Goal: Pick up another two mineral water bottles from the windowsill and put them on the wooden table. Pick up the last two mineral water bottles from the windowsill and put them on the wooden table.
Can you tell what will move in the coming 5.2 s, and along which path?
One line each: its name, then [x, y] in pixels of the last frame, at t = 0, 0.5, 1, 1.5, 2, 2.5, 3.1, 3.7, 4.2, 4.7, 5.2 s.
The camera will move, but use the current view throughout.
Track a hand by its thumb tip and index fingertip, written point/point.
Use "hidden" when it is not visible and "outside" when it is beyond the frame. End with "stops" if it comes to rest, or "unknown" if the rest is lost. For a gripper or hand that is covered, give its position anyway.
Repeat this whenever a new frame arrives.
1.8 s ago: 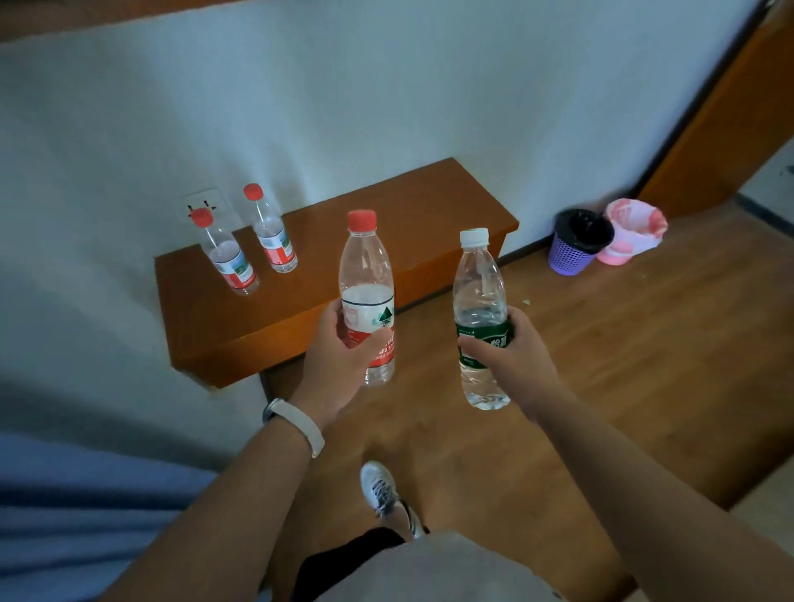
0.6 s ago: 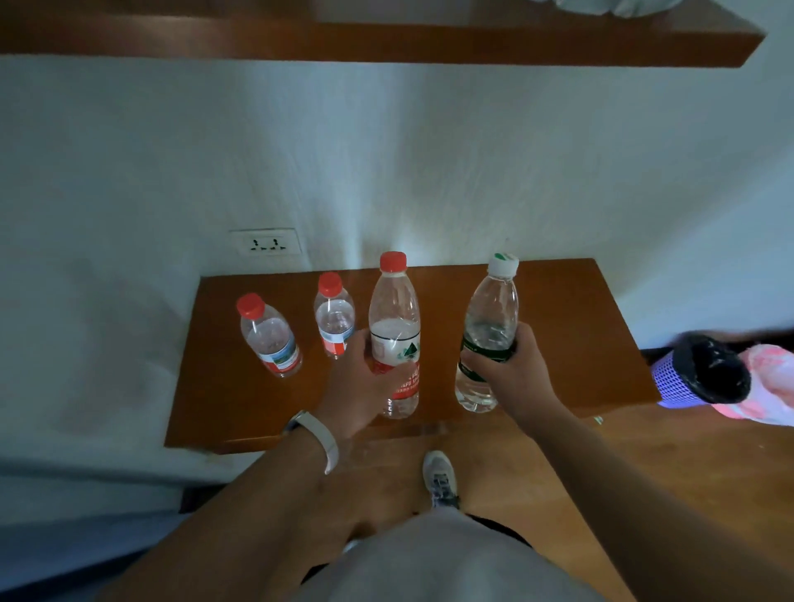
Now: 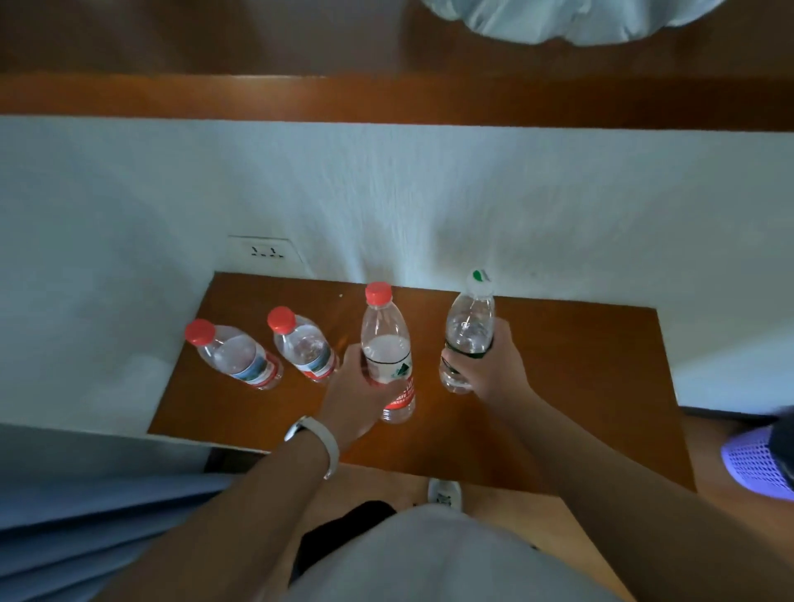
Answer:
red-capped bottle with red and white label: [387, 351] [390, 370] [397, 382] [374, 405] [374, 405] [374, 405] [374, 405] hidden hidden hidden hidden
white-capped bottle with green label: [469, 333] [465, 330] [469, 343] [464, 357] [464, 357] [464, 357] hidden hidden hidden hidden hidden
left hand: [410, 380]/[382, 350] [416, 398]/[384, 359] [415, 416]/[384, 370] [353, 455]/[337, 408] [245, 521]/[226, 458] [117, 591]/[83, 531] outside outside unknown
right hand: [441, 357]/[475, 326] [441, 362]/[471, 321] [453, 379]/[480, 337] [441, 459]/[456, 416] [292, 530]/[310, 460] [160, 559]/[166, 485] outside outside unknown

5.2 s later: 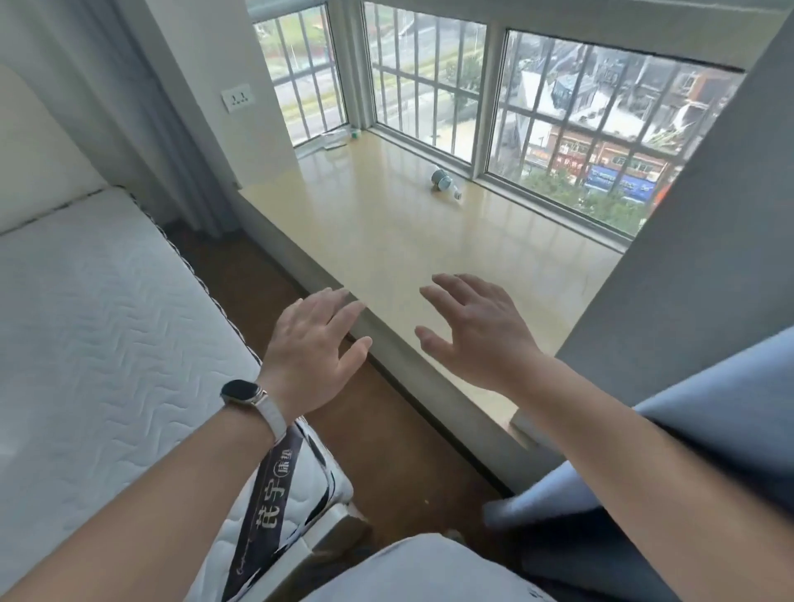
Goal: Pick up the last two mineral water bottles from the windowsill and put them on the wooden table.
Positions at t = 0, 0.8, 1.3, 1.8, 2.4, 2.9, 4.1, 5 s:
white-capped bottle with green label: [445, 184] [445, 184] [445, 184] [445, 184] [445, 184] [445, 184] [392, 159] [354, 155]
left hand: [363, 340]/[358, 308] [330, 223]/[330, 207] [286, 185]/[284, 168] [267, 164]/[262, 150] [312, 123]/[312, 112] [359, 131]/[361, 127] [350, 146]/[352, 141] [338, 141]/[333, 133]
right hand: [420, 328]/[425, 291] [380, 215]/[385, 194] [336, 174]/[341, 157] [307, 160]/[311, 149] [353, 132]/[361, 128] [403, 151]/[414, 149] [384, 158]/[395, 152] [344, 152]/[358, 147]

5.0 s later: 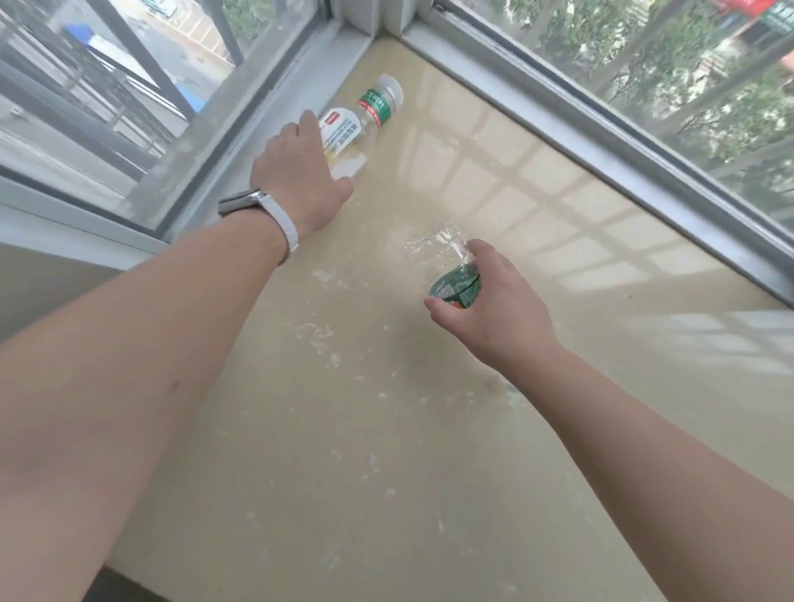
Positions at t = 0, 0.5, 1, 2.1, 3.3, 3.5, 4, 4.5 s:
square clear bottle with green neck band: [347, 134] [389, 189] hidden hidden hidden hidden hidden hidden
white-capped bottle with green label: [462, 288] [567, 365] outside hidden hidden hidden hidden hidden
left hand: [347, 175]/[308, 123] [374, 273]/[329, 188] outside unknown
right hand: [433, 295]/[468, 240] [524, 378]/[590, 290] outside unknown

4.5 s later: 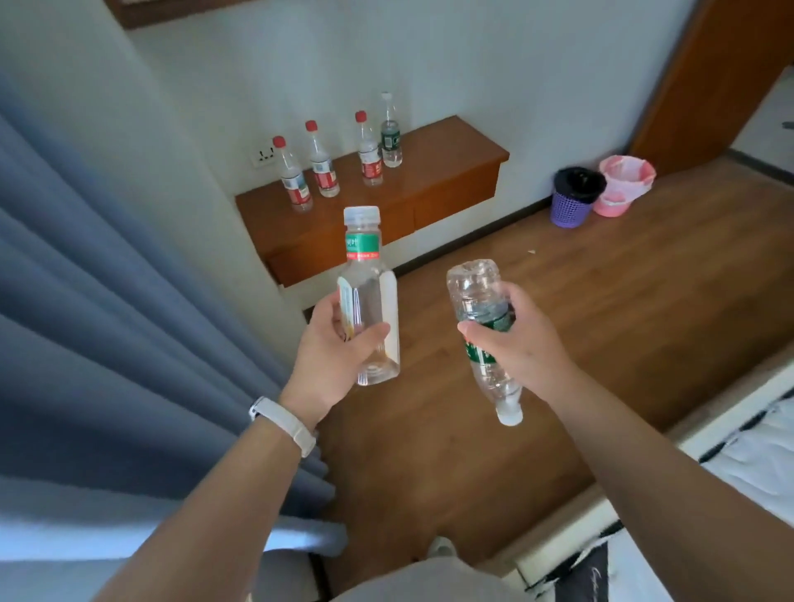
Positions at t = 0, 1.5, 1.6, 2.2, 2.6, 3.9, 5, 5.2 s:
square clear bottle with green neck band: [368, 299] [405, 130] [414, 121] [461, 88] [445, 97] [425, 106] [424, 112] [421, 111]
white-capped bottle with green label: [486, 339] [469, 143] [477, 138] [525, 104] [506, 96] [464, 116] [469, 124] [467, 126]
left hand: [386, 323]/[351, 289] [410, 137]/[399, 132] [421, 129]/[408, 125] [473, 93]/[453, 95] [456, 103]/[440, 103] [436, 117]/[417, 113] stops
right hand: [460, 326]/[479, 291] [453, 136]/[473, 126] [463, 134]/[480, 120] [508, 102]/[515, 96] [490, 101]/[494, 94] [464, 132]/[446, 128] [463, 128]/[474, 122] [461, 129]/[466, 134]

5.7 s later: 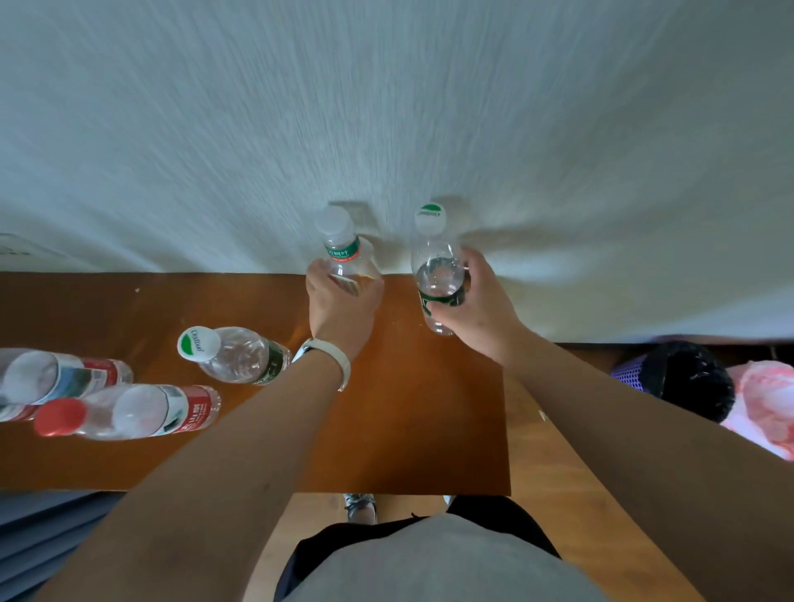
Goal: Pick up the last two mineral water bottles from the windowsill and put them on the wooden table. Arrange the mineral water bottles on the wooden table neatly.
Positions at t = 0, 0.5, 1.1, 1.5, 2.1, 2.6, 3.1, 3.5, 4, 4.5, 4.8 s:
red-capped bottle with red and white label: [134, 411] [134, 411] [134, 411] [134, 411] [134, 411] [134, 411] [134, 411] [134, 411] [134, 411] [148, 391] [142, 372]
square clear bottle with green neck band: [346, 252] [353, 259] [361, 266] stops
left hand: [378, 281]/[337, 268] [392, 281]/[338, 271] [378, 301]/[349, 277] [367, 312]/[323, 272] [359, 383]/[350, 336] [303, 434]/[299, 386] [212, 487]/[199, 431] [129, 523]/[95, 473] [110, 435]/[58, 398] [127, 397]/[114, 359] [130, 375]/[104, 342]
right hand: [424, 306]/[443, 255] [410, 292]/[439, 245] [408, 296]/[437, 256] [421, 309]/[453, 262] [408, 381]/[418, 340] [344, 428]/[359, 378] [272, 451]/[277, 390] [242, 453]/[240, 395] [240, 389]/[263, 321] [197, 373]/[220, 339] [192, 374]/[209, 346]

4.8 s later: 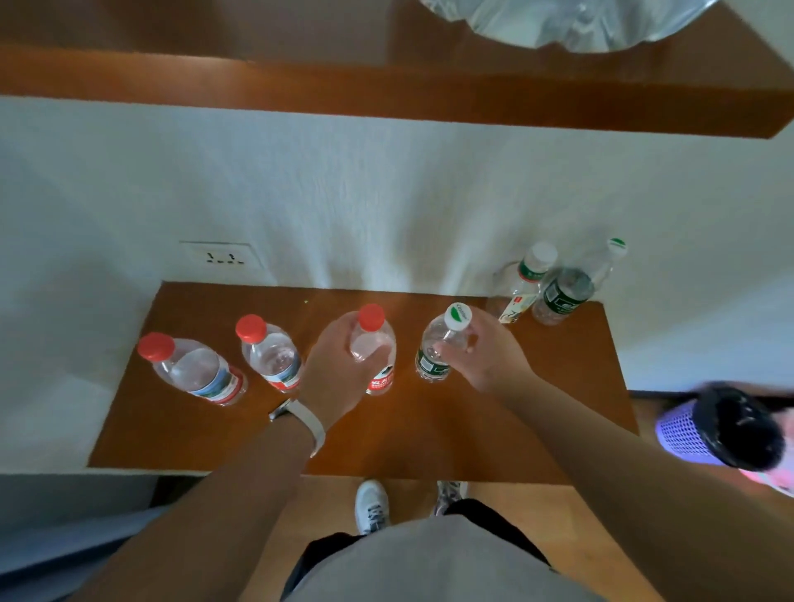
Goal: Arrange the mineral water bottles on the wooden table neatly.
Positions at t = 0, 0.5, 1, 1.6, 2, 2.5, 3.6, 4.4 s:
red-capped bottle with red and white label: [373, 350] [392, 286] [400, 271] stops
white-capped bottle with green label: [443, 344] [462, 302] [461, 274] stops
left hand: [391, 343]/[374, 316] [404, 273]/[391, 249] [409, 265]/[398, 242] [404, 268]/[380, 234] [399, 306]/[389, 266] [385, 367]/[385, 322] [167, 430]/[143, 398] [187, 376]/[183, 333]
right hand: [434, 346]/[443, 326] [458, 294]/[470, 283] [455, 260]/[471, 249] [452, 266]/[483, 243] [471, 290]/[480, 265] [428, 342]/[431, 301] [281, 405]/[290, 354] [225, 363]/[251, 326]

